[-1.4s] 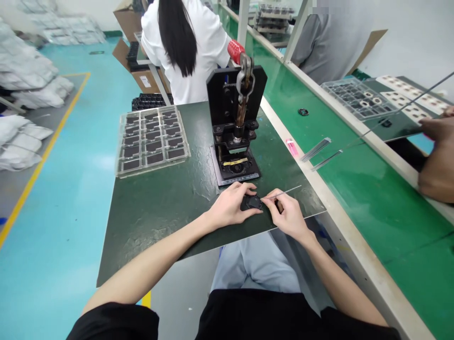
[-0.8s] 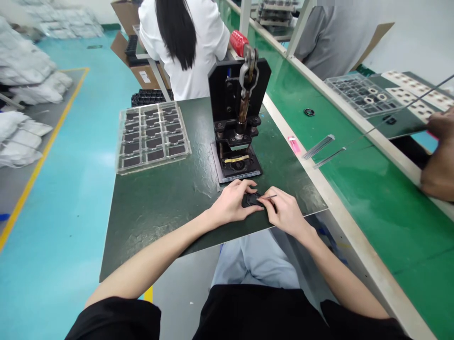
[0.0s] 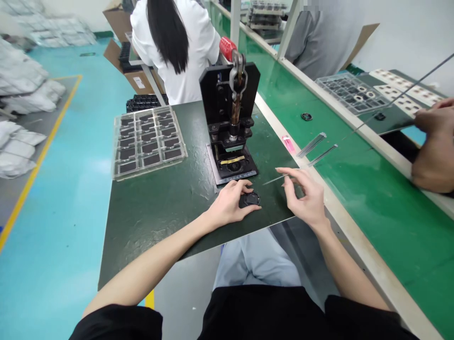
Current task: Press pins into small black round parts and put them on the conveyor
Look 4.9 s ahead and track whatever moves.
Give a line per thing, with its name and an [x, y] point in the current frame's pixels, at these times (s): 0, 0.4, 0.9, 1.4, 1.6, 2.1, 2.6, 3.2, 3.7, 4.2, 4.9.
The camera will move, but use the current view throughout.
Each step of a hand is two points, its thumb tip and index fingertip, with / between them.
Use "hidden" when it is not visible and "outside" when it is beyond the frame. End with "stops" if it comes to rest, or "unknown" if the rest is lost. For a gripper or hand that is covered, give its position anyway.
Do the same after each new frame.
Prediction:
thin metal rod tool: [277, 178] [279, 178] [270, 188] [271, 189] [269, 180] [277, 188] [264, 197] [264, 186] [291, 174] [287, 176] [287, 189]
small black round part: [250, 199] [250, 199] [250, 199] [250, 199] [249, 198] [250, 199] [248, 198] [248, 199] [230, 169] [235, 162] [235, 162]
left hand: [259, 210]/[252, 187] [260, 210]/[252, 187] [259, 209]/[252, 188] [259, 209]/[252, 187] [259, 209]/[251, 184] [257, 207]/[253, 183] [255, 206]/[252, 184] [258, 206]/[251, 189] [242, 170]/[226, 162] [223, 183]/[224, 172] outside/[215, 48]
right hand: [288, 179]/[278, 170] [278, 183]/[277, 171] [282, 190]/[275, 189] [285, 188]/[282, 192] [280, 186]/[278, 190] [266, 194]/[270, 197] [260, 200]/[259, 202] [261, 196]/[265, 202] [280, 179]/[281, 183] [274, 182]/[275, 187] [277, 183]/[264, 188]

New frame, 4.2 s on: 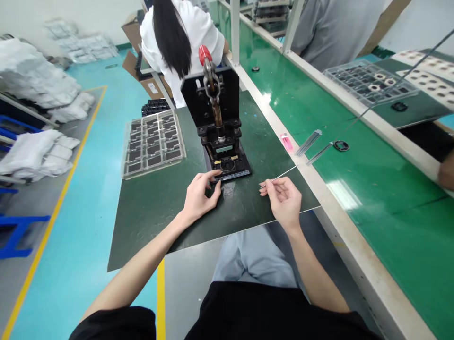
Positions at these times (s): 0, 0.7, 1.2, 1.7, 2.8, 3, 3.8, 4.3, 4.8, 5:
thin metal rod tool: [281, 176] [280, 190] [275, 185] [286, 187] [226, 163] [224, 160] [322, 168] [391, 173] [404, 207] [384, 202]
small black round part: [227, 165] [227, 165] [227, 165] [227, 165] [224, 167] [223, 164] [368, 187] [378, 150] hidden hidden
small black round part: [340, 145] [340, 145] [340, 145] [340, 145] [340, 145] [340, 145] hidden hidden [385, 202] [393, 200]
red-handled press lever: [205, 56] [199, 54] [202, 93] [205, 127] [203, 54] stops
left hand: [219, 183]/[220, 172] [181, 8]/[203, 54] unknown
right hand: [266, 182]/[269, 187] [269, 183]/[257, 188] [265, 180]/[254, 180] [275, 176]/[264, 174] [222, 165]/[231, 162] [219, 165]/[232, 160] [355, 188]/[365, 182] [366, 171]/[378, 173] [374, 202]/[391, 205] [372, 197]/[386, 198]

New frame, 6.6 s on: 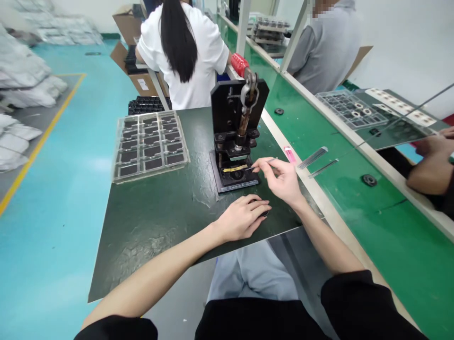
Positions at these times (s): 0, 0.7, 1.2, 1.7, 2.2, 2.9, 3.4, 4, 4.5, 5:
thin metal rod tool: [261, 165] [264, 170] [283, 191] [280, 189] [273, 191] [275, 193] [277, 186] [277, 194] [271, 195] [266, 191]
left hand: [265, 218]/[271, 210] [262, 215]/[260, 197] [260, 214]/[259, 194] [260, 213]/[259, 196] stops
right hand: [261, 162]/[253, 171] [266, 168]/[265, 175] [268, 192]/[270, 202] [266, 194]/[269, 202] [264, 194]/[268, 205] [270, 193]/[269, 201] [283, 193]/[276, 178] [276, 198]/[269, 192] [272, 198]/[262, 193] [263, 195]/[263, 200]

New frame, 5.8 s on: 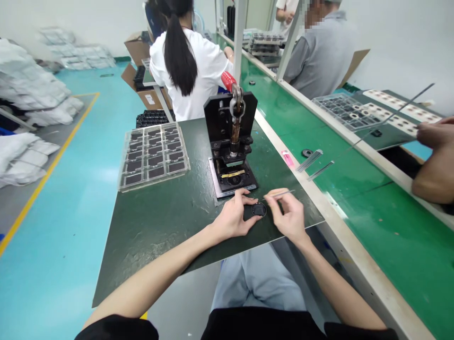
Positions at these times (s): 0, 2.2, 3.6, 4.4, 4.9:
thin metal rod tool: [281, 195] [288, 185] [218, 177] hidden hidden
small black round part: [256, 210] [235, 173] hidden [306, 215] [365, 157]
right hand: [268, 196]/[269, 203] [281, 184]/[271, 181] [210, 175]/[226, 173] [296, 216]/[300, 208] [353, 159]/[362, 154]

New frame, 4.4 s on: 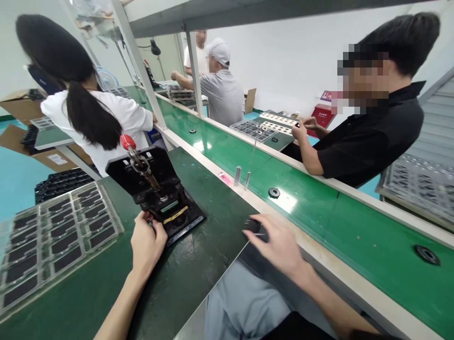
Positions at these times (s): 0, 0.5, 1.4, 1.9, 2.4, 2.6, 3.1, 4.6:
thin metal rod tool: hidden hidden hidden hidden [209, 199] [192, 204] [191, 209] [224, 217]
small black round part: [252, 226] [277, 160] hidden hidden hidden hidden hidden hidden
small black round part: [274, 193] [274, 193] [285, 207] [202, 248] [204, 248] [208, 249] [208, 247] [210, 245]
left hand: [156, 220]/[149, 212] [159, 220]/[153, 211] [204, 245]/[211, 242] [182, 228]/[188, 228] [214, 245]/[212, 240] [212, 247]/[215, 240] [220, 247]/[213, 234] [221, 254]/[209, 228]
right hand: [248, 230]/[250, 220] [272, 163]/[276, 158] [285, 209]/[285, 207] [225, 244]/[219, 238] [202, 201]/[198, 205] [184, 206]/[187, 212] [185, 210]/[186, 216] [210, 230]/[218, 233]

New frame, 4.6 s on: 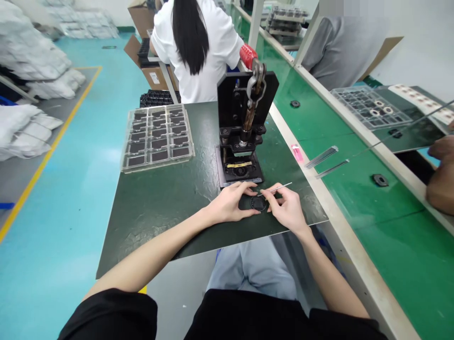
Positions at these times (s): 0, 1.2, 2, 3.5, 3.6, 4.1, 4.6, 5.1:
thin metal rod tool: [279, 187] [267, 183] [270, 192] [301, 180] [306, 181] [295, 182] [324, 155] hidden
small black round part: [255, 202] [253, 201] [254, 202] [254, 202] [254, 202] [235, 169] [239, 170] [239, 170]
left hand: [258, 214]/[258, 188] [259, 211]/[251, 189] [259, 211]/[252, 188] [259, 210]/[248, 190] [259, 211]/[249, 189] [238, 174]/[227, 162] [240, 181]/[225, 162] [243, 181]/[219, 150]
right hand: [261, 191]/[263, 196] [257, 191]/[261, 200] [274, 191]/[265, 185] [290, 180]/[288, 189] [299, 178]/[296, 187] [293, 178]/[286, 178] [315, 152]/[306, 157] [244, 39]/[244, 67]

